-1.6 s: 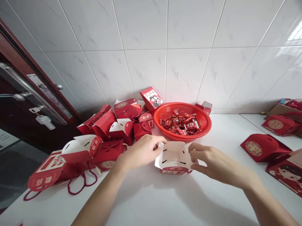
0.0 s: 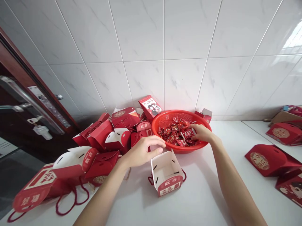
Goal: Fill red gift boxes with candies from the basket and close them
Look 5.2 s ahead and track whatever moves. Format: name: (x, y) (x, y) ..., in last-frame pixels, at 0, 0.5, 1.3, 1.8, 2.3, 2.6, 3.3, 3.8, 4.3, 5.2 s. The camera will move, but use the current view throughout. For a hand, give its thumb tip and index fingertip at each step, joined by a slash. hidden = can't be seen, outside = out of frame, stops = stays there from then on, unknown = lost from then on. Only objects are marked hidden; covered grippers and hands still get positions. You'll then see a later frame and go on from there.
red candy packet with white ends: (188, 133) (188, 124) (194, 124) hidden hidden hidden hidden (186, 122) (180, 121) (181, 122)
left hand: (163, 149)/(167, 149) (175, 129)/(179, 128) (171, 125)/(170, 128) (168, 132)/(171, 121) (182, 129)/(186, 123) (182, 131)/(186, 129) (180, 134)/(182, 128) (175, 124)/(172, 122) (173, 120)/(173, 119) (171, 119)/(171, 120)
right hand: (192, 138)/(186, 130) (188, 127)/(189, 121) (195, 124)/(192, 122) (190, 128)/(190, 128) (196, 124)/(191, 125) (196, 124)/(192, 124) (193, 122)/(190, 115) (189, 121)/(186, 115) (180, 121)/(178, 116) (180, 125)/(182, 119)

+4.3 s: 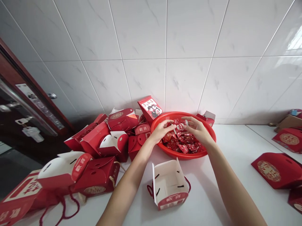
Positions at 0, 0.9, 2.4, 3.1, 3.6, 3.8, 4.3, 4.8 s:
red candy packet with white ends: (182, 126) (184, 126) (181, 125) (188, 124) (186, 127) (185, 126) (176, 122) (172, 118)
left hand: (174, 123)/(174, 122) (172, 122)/(172, 123) (177, 128)/(175, 128) (173, 126)/(174, 120) (182, 127)/(182, 132) (182, 126)/(180, 130) (174, 122)/(171, 125) (170, 119)/(167, 122)
right hand: (182, 125)/(180, 119) (182, 129)/(184, 123) (177, 132)/(179, 123) (184, 130)/(185, 119) (182, 135)/(181, 122) (180, 133)/(180, 122) (187, 136)/(183, 137) (183, 139)/(182, 141)

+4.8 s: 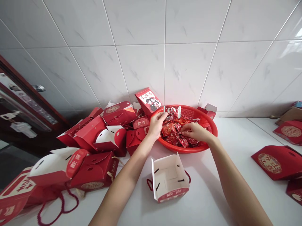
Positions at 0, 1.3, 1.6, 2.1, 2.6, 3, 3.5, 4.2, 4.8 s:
right hand: (183, 133)/(182, 135) (188, 145)/(183, 143) (193, 130)/(189, 132) (184, 144)/(177, 139) (182, 142)/(181, 146) (186, 127)/(185, 130) (187, 148)/(190, 148) (185, 148)/(190, 146) (179, 129)/(187, 134)

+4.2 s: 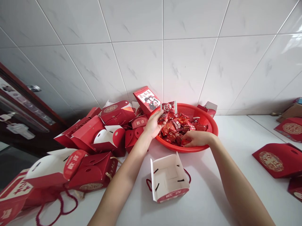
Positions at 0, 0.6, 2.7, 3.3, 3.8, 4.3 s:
right hand: (185, 147)/(190, 145) (178, 128)/(187, 133) (184, 128)/(181, 129) (188, 126)/(185, 125) (188, 123)/(188, 123) (188, 129)/(185, 131)

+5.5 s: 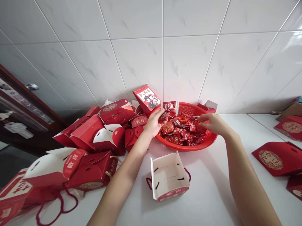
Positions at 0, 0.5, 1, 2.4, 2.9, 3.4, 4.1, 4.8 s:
red candy packet with white ends: (170, 107) (170, 107) (170, 107) (171, 109) (172, 110) (172, 111) (173, 109) (177, 113)
red patterned snack packet: hidden hidden hidden (186, 125) (185, 126) (186, 123) (190, 116) (189, 108)
left hand: (166, 109)/(164, 112) (167, 109)/(164, 112) (167, 109)/(164, 111) (168, 109)/(166, 112) (169, 109)/(167, 113) (169, 109)/(166, 114) (170, 109)/(166, 114) (174, 111)/(170, 117)
right hand: (200, 123)/(196, 123) (198, 134)/(192, 136) (194, 142)/(191, 138) (186, 128)/(184, 124) (186, 131)/(181, 122) (185, 128)/(185, 122) (188, 118)/(187, 116) (191, 110)/(189, 110)

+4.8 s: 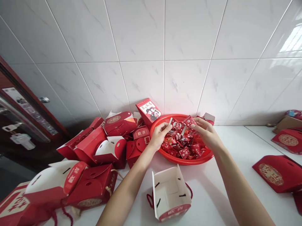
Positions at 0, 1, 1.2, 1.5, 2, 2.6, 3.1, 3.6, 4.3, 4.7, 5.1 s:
red candy packet with white ends: (177, 126) (182, 121) (179, 122) (176, 125) (177, 123) (176, 124) (177, 124) (177, 124) (179, 128) (178, 136) hidden
red patterned snack packet: (189, 122) (192, 122) (188, 125) (183, 126) (185, 125) (183, 125) (185, 124) (185, 125) (186, 130) (188, 135) (177, 179)
small bunch of wrapped candies: hidden hidden hidden hidden hidden hidden hidden hidden (167, 134) (166, 142) (163, 154)
left hand: (175, 124)/(171, 129) (175, 124)/(173, 126) (175, 124)/(174, 126) (171, 121)/(172, 125) (174, 123)/(173, 125) (176, 126)/(176, 127) (173, 127)/(174, 126) (173, 133)/(176, 127) (175, 139)/(173, 130) (162, 143)/(166, 134) (151, 149)/(162, 153)
right hand: (190, 124)/(189, 123) (192, 124)/(188, 122) (188, 126)/(186, 126) (184, 128)/(183, 128) (184, 128)/(184, 126) (183, 127)/(182, 127) (185, 127)/(183, 126) (185, 126)/(183, 126) (185, 132)/(184, 131) (190, 139)/(188, 137) (176, 178)/(170, 177)

